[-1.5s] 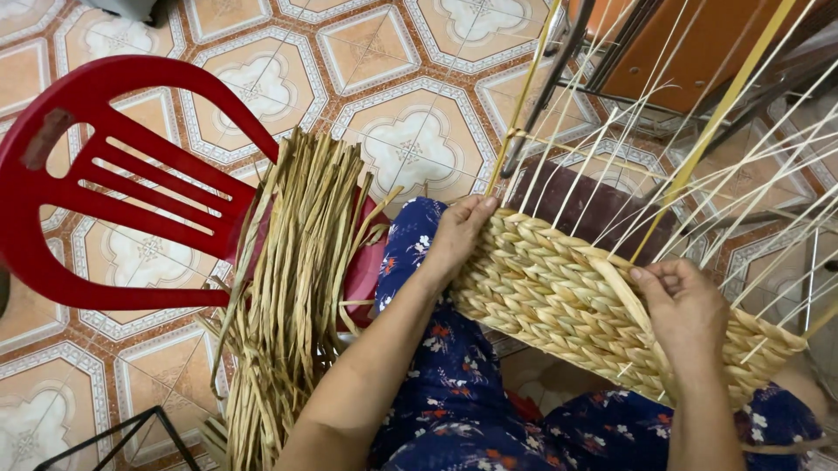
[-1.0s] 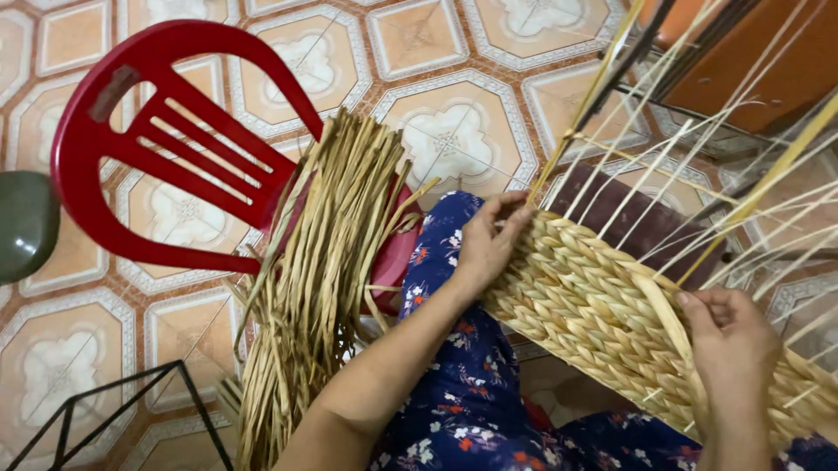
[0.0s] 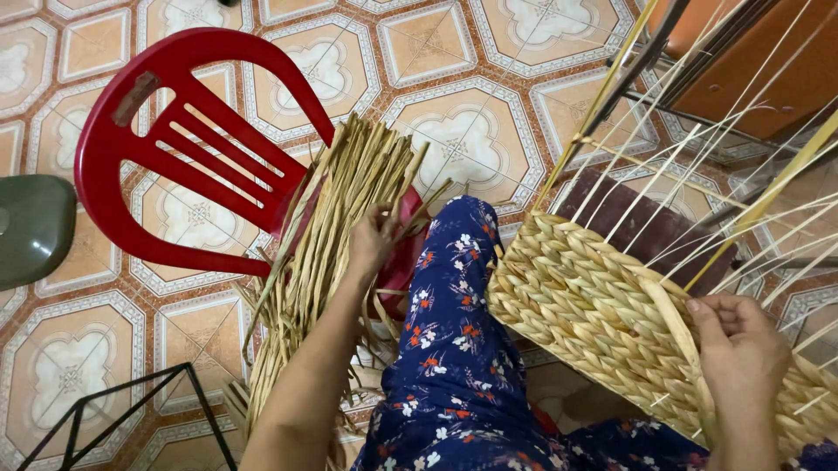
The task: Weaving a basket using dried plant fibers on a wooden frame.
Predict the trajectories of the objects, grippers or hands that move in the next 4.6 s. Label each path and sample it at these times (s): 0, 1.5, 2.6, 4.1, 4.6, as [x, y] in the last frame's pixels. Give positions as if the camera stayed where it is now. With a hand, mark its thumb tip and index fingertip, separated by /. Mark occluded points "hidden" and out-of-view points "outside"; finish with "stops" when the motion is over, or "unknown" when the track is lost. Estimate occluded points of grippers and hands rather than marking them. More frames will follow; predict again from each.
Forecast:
woven basket panel on wooden frame: [642, 321] [666, 332] [662, 325] stops
single dried plant fiber strand: [390, 220] [414, 233] stops
left hand: [392, 218]/[391, 214] [674, 275]/[668, 270] [674, 261]/[680, 258] [685, 262]/[686, 267] [667, 228]/[679, 227]
right hand: [695, 311]/[703, 313] outside [658, 343]/[678, 334] [741, 259]/[730, 252] [814, 342]/[804, 336]

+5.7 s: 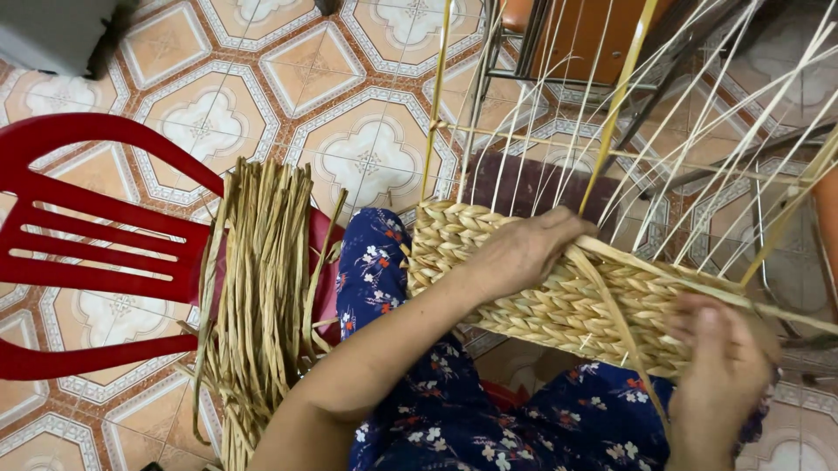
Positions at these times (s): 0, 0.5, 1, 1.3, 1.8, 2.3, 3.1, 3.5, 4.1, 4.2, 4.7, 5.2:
left hand: [570, 240]/[589, 229] [588, 262]/[585, 243] [586, 243]/[575, 242] [580, 238]/[573, 246] [602, 248]/[609, 244] [599, 231]/[599, 244] [598, 235]/[592, 239] [620, 240]/[617, 250] [604, 266]/[626, 239] [623, 270]/[632, 261] [615, 252]/[613, 259] [622, 261]/[627, 265]
right hand: [705, 313]/[687, 305] [588, 270]/[598, 266] [607, 252]/[612, 235] [683, 214]/[671, 210] [648, 276]/[653, 266] [623, 307]/[623, 293] [659, 237]/[637, 229] [667, 279]/[682, 282] [641, 313]/[636, 312] [673, 295]/[673, 285] [659, 227]/[655, 229] [691, 277]/[700, 244]

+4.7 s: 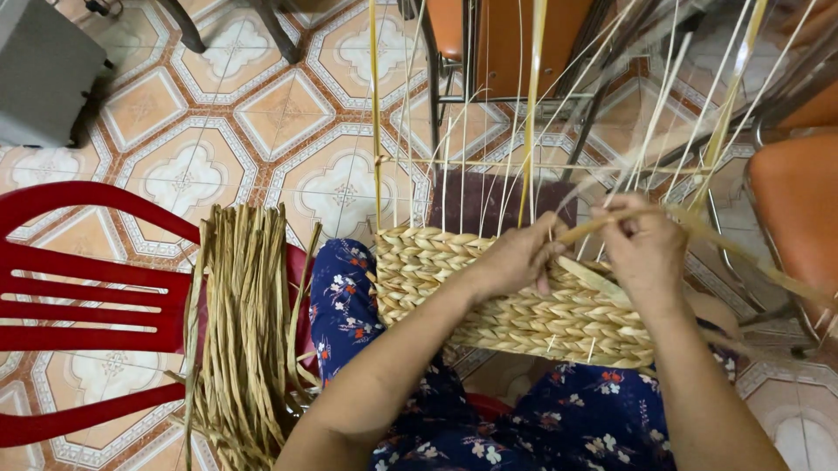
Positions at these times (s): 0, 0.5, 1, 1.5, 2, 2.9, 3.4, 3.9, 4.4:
left hand: [562, 244]/[563, 251] [573, 252]/[580, 255] [553, 244]/[563, 232] [590, 240]/[576, 249] [591, 236]/[587, 235] [589, 260]/[604, 214] [608, 247]/[598, 248] [602, 244]/[606, 242] [620, 239]/[622, 237]
right hand: [600, 215]/[600, 217] [634, 258]/[638, 226] [651, 276]/[660, 276] [623, 264]/[627, 258] [664, 235]/[640, 237] [633, 309]/[650, 293] [640, 258]/[639, 250] [700, 236]/[674, 231] [681, 282]/[700, 291]

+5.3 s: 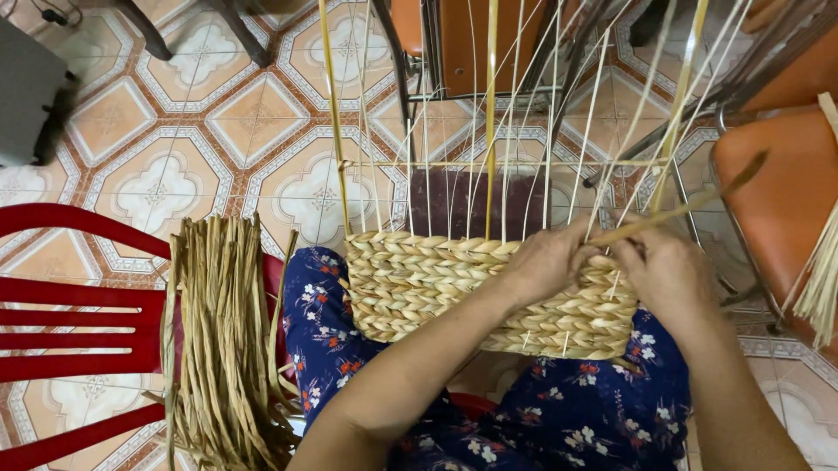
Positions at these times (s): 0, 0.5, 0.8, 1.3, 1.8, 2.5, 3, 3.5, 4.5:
left hand: [592, 254]/[593, 246] [603, 243]/[607, 243] [604, 235]/[604, 233] [624, 262]/[630, 232] [604, 252]/[598, 255] [625, 252]/[632, 253] [615, 232]/[618, 214] [645, 262]/[632, 260] [649, 240]/[637, 227]
right hand: [619, 248]/[622, 228] [649, 256]/[664, 228] [656, 264]/[668, 267] [652, 298]/[661, 282] [627, 240]/[625, 228] [664, 259]/[680, 236] [695, 268]/[698, 262] [681, 248]/[692, 241] [728, 256]/[725, 255]

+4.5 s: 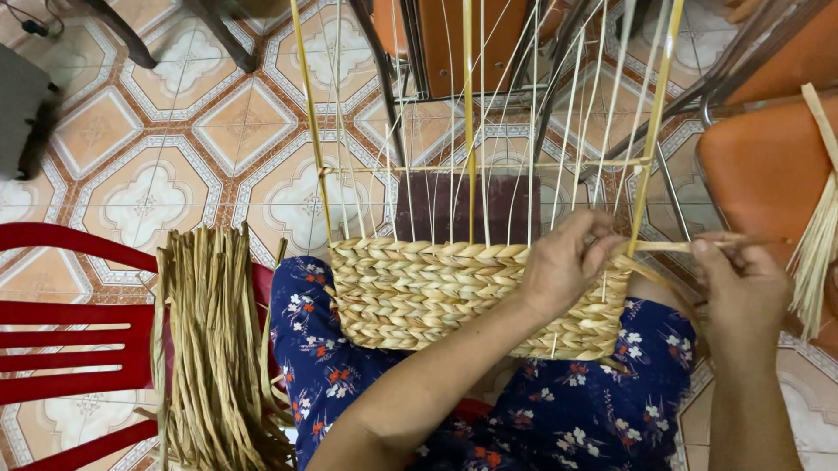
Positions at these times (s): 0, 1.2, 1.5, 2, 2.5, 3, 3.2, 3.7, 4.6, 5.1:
woven basket panel on wooden frame: [475, 289] [470, 289] [471, 288] [470, 289] [469, 289] [471, 290] [473, 291] [516, 275] [503, 279] [496, 302]
single dried plant fiber strand: [268, 314] [268, 314] [268, 314] [268, 314] [268, 314] [268, 314] [268, 314] [268, 314] [228, 315] [316, 261]
left hand: [623, 238]/[612, 225] [616, 228]/[603, 229] [612, 228]/[607, 225] [567, 286]/[582, 309] [608, 232]/[609, 231] [575, 246]/[554, 253] [562, 254]/[552, 264] [326, 264]/[327, 247] [234, 298]/[234, 288] [312, 276]/[309, 233]
right hand: [703, 250]/[700, 249] [628, 258]/[626, 239] [627, 250]/[629, 235] [615, 246]/[610, 234] [627, 235]/[621, 225] [605, 250]/[601, 238] [606, 242]/[608, 237] [637, 228]/[629, 229] [632, 238]/[626, 224] [649, 266]/[656, 255]

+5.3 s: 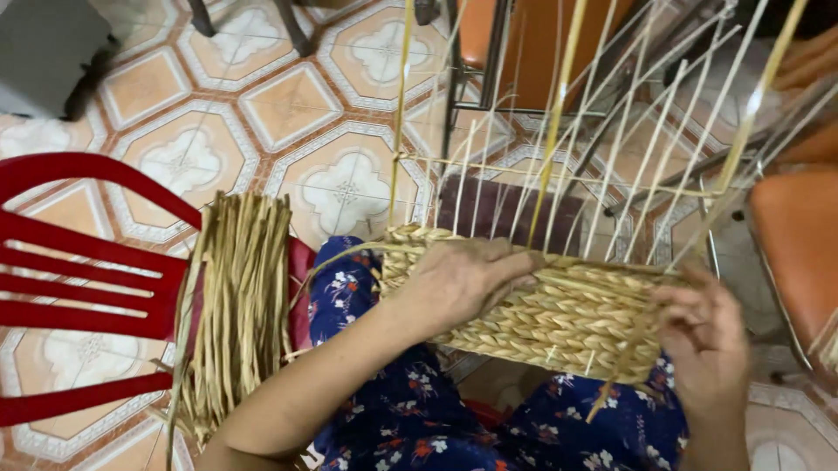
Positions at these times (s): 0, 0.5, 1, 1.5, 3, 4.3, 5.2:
single dried plant fiber strand: [452, 249] [481, 274] [489, 284] [489, 277] [468, 291] [485, 239] [491, 229]
left hand: [536, 276]/[544, 257] [670, 291]/[661, 283] [667, 271]/[659, 269] [664, 278]/[649, 283] [639, 272]/[638, 253] [648, 262]/[631, 243] [618, 254]/[617, 205]
right hand: [660, 318]/[684, 270] [712, 288]/[699, 282] [694, 295]/[699, 293] [678, 300]/[681, 299] [664, 264]/[662, 257] [638, 262]/[639, 261] [628, 273]/[623, 258]

